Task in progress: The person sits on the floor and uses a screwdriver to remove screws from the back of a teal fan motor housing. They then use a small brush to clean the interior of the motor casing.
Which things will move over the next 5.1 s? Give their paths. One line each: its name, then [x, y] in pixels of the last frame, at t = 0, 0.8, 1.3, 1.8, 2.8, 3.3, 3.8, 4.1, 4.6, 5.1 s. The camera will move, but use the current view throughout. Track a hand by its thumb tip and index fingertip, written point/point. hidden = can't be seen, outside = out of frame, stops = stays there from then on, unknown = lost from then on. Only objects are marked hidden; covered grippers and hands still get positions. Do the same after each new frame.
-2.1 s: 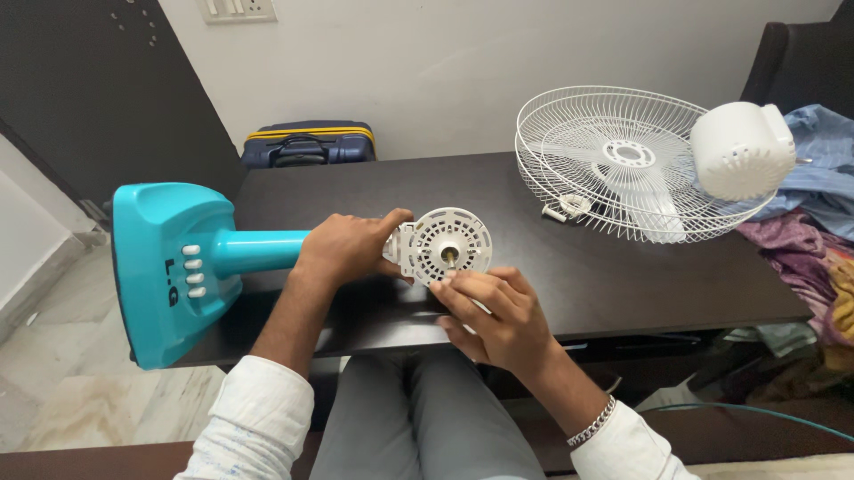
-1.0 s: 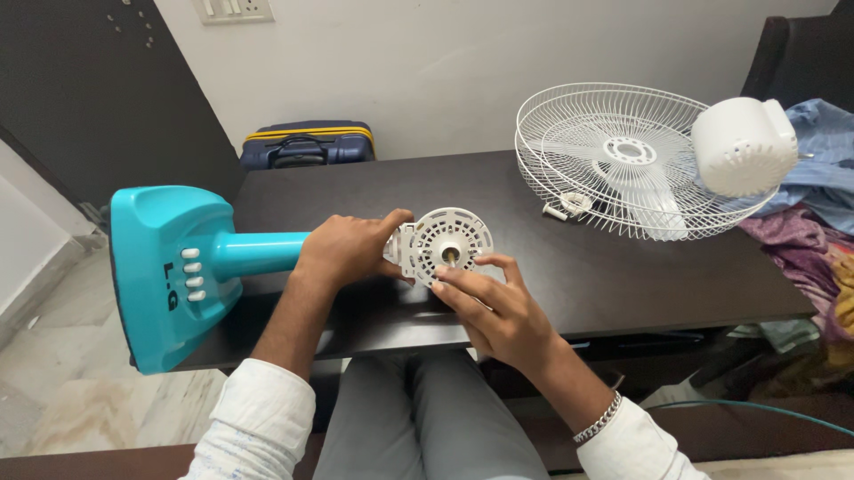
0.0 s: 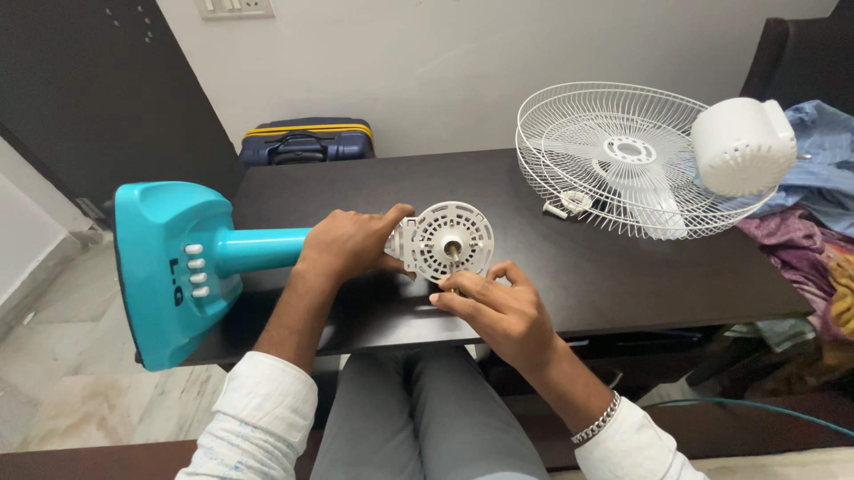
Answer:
yellow-handled screwdriver: [454, 289] [447, 270] [439, 264] hidden hidden hidden hidden [433, 254] hidden hidden
right hand: [448, 302]/[440, 295] [443, 308]/[449, 292] [433, 301]/[438, 280] [429, 286]/[431, 259] [425, 279]/[421, 250] [440, 266]/[425, 234] [435, 271]/[418, 244] [414, 283]/[411, 260] [417, 287]/[411, 261] [427, 296]/[409, 283]

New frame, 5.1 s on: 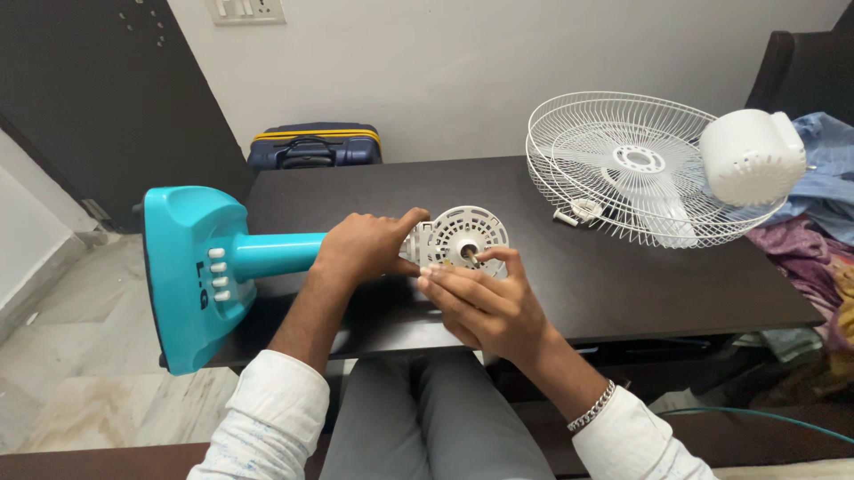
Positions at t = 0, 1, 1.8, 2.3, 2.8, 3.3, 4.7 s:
yellow-handled screwdriver: hidden hidden [432, 268] hidden hidden hidden [562, 218]
right hand: [439, 299]/[423, 286] [439, 277]/[424, 264] [428, 284]/[411, 278] [439, 278]/[430, 272] [444, 273]/[426, 256] [442, 276]/[433, 264] [554, 233]/[582, 236]

